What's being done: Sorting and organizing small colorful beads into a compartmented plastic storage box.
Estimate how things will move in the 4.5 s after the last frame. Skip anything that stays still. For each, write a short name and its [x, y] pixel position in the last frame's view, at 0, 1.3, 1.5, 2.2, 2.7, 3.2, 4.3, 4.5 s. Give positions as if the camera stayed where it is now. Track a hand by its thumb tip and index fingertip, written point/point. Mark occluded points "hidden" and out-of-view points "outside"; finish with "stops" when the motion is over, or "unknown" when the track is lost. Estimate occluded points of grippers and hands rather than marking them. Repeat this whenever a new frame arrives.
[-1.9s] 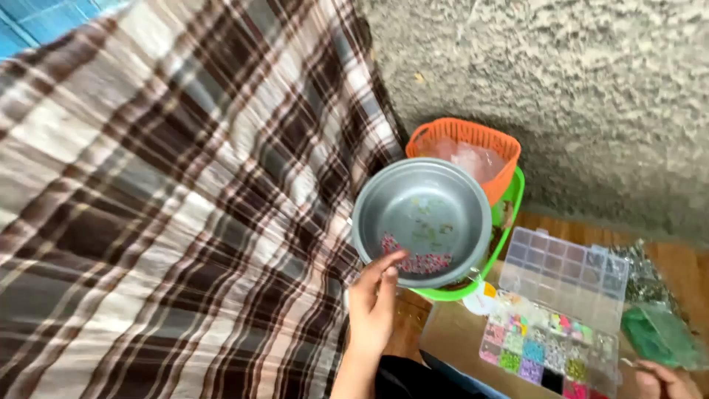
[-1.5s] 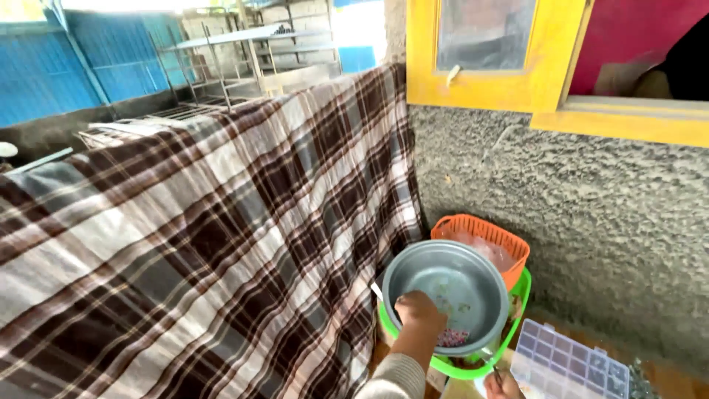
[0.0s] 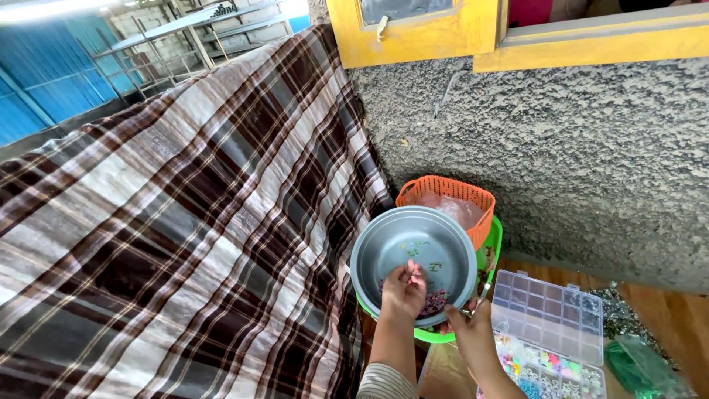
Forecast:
metal tweezers: [483, 295] [512, 339] [498, 331] [507, 331] [486, 320] [486, 316] [497, 319] [487, 322]
handful of small colorful beads: [414, 277] [478, 318] [476, 309] [466, 309] [468, 319] [457, 319] [461, 318] [468, 322]
left hand: [404, 267]/[410, 263] [467, 300]/[494, 291] [465, 295]/[493, 285] [456, 295]/[480, 284] [459, 303]/[486, 293] [450, 303]/[472, 290] [453, 303]/[476, 292] [460, 306]/[485, 296]
right hand: [451, 311]/[464, 307] [523, 351]/[518, 332] [512, 344]/[508, 326] [516, 343]/[511, 325] [498, 329]/[493, 316] [497, 327]/[491, 311] [503, 330]/[500, 314] [498, 330]/[492, 315]

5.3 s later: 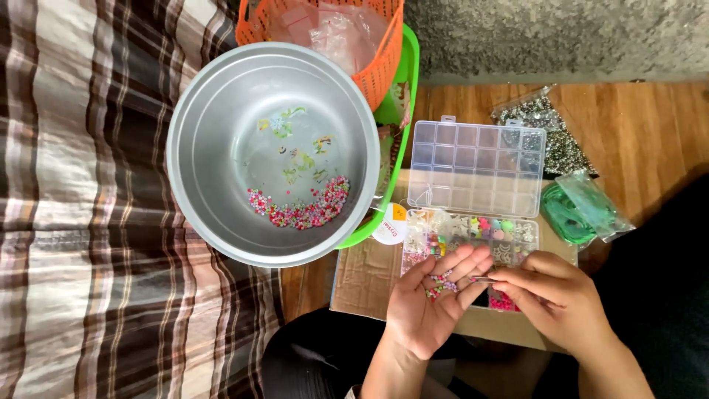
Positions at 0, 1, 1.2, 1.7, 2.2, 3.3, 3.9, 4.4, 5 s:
metal tweezers: [483, 279] [485, 292] [466, 294] [420, 285] [469, 284] [456, 301] [452, 302] [451, 303] [472, 288]
handful of small colorful beads: [440, 285] [466, 302] [446, 305] [399, 303] [425, 306] stops
left hand: [432, 259]/[469, 249] [460, 273]/[501, 268] [439, 279]/[479, 270] [390, 278]/[426, 267] [418, 281]/[456, 273] [425, 281]/[464, 273] [419, 278]/[459, 271] stops
right hand: [503, 288]/[493, 274] [503, 304]/[498, 289] [483, 300]/[476, 289] [440, 285]/[429, 277] [486, 291]/[474, 279] [473, 308]/[463, 297] [468, 308]/[457, 295] [465, 308]/[458, 298] [486, 297]/[476, 283]

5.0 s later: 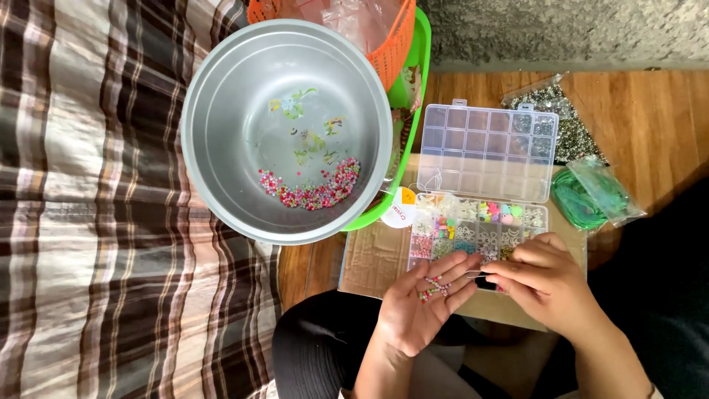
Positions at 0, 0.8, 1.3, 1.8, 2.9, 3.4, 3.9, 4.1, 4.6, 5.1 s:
metal tweezers: [477, 274] [476, 271] [484, 265] [445, 272] [417, 248] [410, 252] [416, 254] [419, 254] [467, 265] [459, 260]
handful of small colorful beads: [433, 288] [429, 289] [408, 281] [421, 269] [389, 256] [391, 256] [395, 256] stops
left hand: [424, 261]/[465, 254] [422, 261]/[464, 256] [400, 255]/[439, 244] [410, 244]/[447, 223] [371, 234]/[399, 208] [372, 234]/[399, 208] [375, 235]/[404, 210] [380, 236]/[409, 211] [380, 231]/[408, 207] [380, 236]/[404, 211]
right hand: [491, 283]/[482, 269] [489, 277]/[480, 267] [497, 272]/[491, 261] [455, 278]/[455, 267] [428, 251]/[426, 244] [422, 256]/[420, 247] [427, 256]/[426, 250] [432, 258]/[430, 251] [476, 269]/[474, 264] [466, 269]/[465, 258]

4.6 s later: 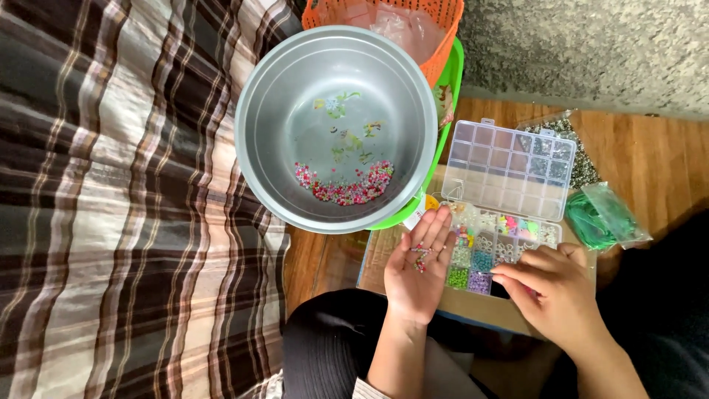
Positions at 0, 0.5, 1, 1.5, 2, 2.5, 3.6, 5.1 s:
metal tweezers: [487, 274] [481, 268] [444, 262] [439, 271] [449, 278] [434, 271] [431, 264] [447, 260]
handful of small colorful beads: [420, 258] [418, 261] [429, 268] [415, 271] [407, 270] [411, 271] [418, 269] [425, 265]
left hand: [406, 235]/[434, 214] [403, 240]/[427, 218] [413, 242]/[449, 223] [398, 246]/[431, 224] [391, 247]/[419, 226] [394, 247]/[424, 224] [401, 244]/[432, 221] [410, 240]/[441, 218]
right hand: [497, 278]/[495, 274] [487, 278]/[487, 267] [461, 271]/[457, 259] [450, 274]/[449, 270] [459, 280]/[458, 276] [445, 272]/[445, 267] [444, 267]/[442, 260] [461, 266]/[459, 259]

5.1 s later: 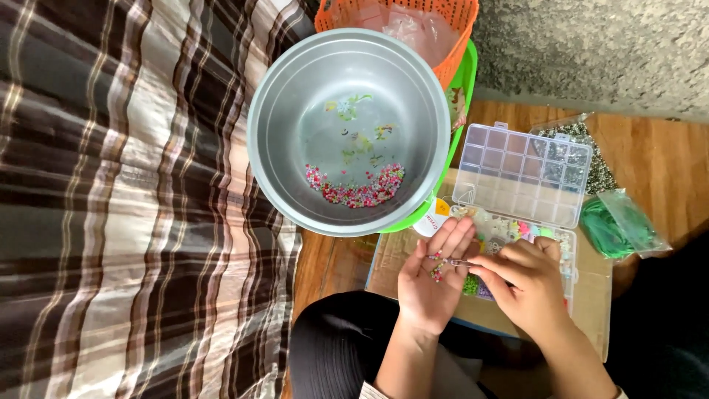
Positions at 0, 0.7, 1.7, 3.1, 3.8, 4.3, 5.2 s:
metal tweezers: [459, 263] [456, 271] [470, 271] [499, 289] [494, 284] [496, 283] [486, 260]
handful of small colorful beads: [436, 267] [428, 273] [429, 271] [464, 279] [464, 281] [465, 280] [445, 265]
left hand: [422, 241]/[454, 221] [411, 246]/[444, 225] [413, 245]/[446, 226] [454, 250]/[490, 240] [455, 252]/[492, 239] [453, 251]/[489, 237] [435, 236]/[469, 220]
right hand: [473, 270]/[471, 262] [468, 275]/[468, 268] [477, 277]/[475, 268] [508, 293]/[507, 284] [507, 290]/[505, 282] [510, 291]/[509, 282] [487, 267]/[487, 259]

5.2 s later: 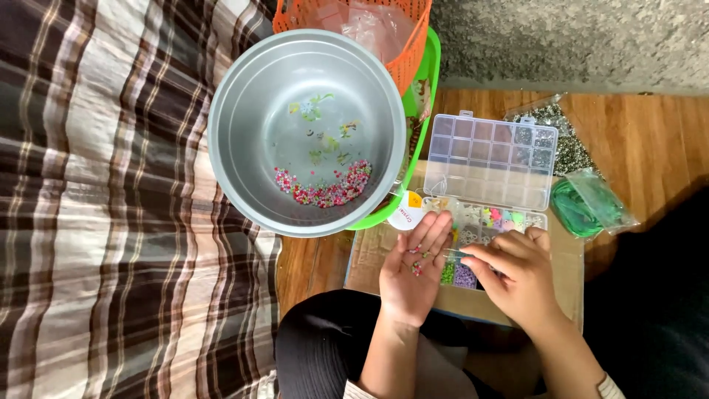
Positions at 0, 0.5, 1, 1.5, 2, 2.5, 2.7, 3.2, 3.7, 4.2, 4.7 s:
metal tweezers: [456, 254] [443, 256] [458, 252] [437, 272] [445, 270] [438, 280] [445, 274] [430, 281] [428, 283] [440, 275] [446, 276]
handful of small colorful beads: [418, 262] [420, 264] [419, 265] [416, 278] [412, 279] [414, 282] [412, 281] [414, 283] [418, 284] stops
left hand: [406, 234]/[438, 214] [405, 238]/[437, 217] [403, 240]/[434, 219] [400, 249]/[434, 229] [399, 252]/[431, 232] [398, 251]/[430, 232] [397, 251]/[430, 230] [400, 253]/[432, 232] [405, 253]/[438, 234] stops
right hand: [459, 261]/[458, 253] [457, 261]/[456, 256] [466, 256]/[464, 250] [444, 276]/[445, 270] [456, 273]/[455, 268] [450, 282]/[448, 275] [454, 277]/[454, 271] [442, 284]/[441, 277] [440, 285]/[435, 281] [451, 277]/[447, 271] [460, 279]/[456, 271]

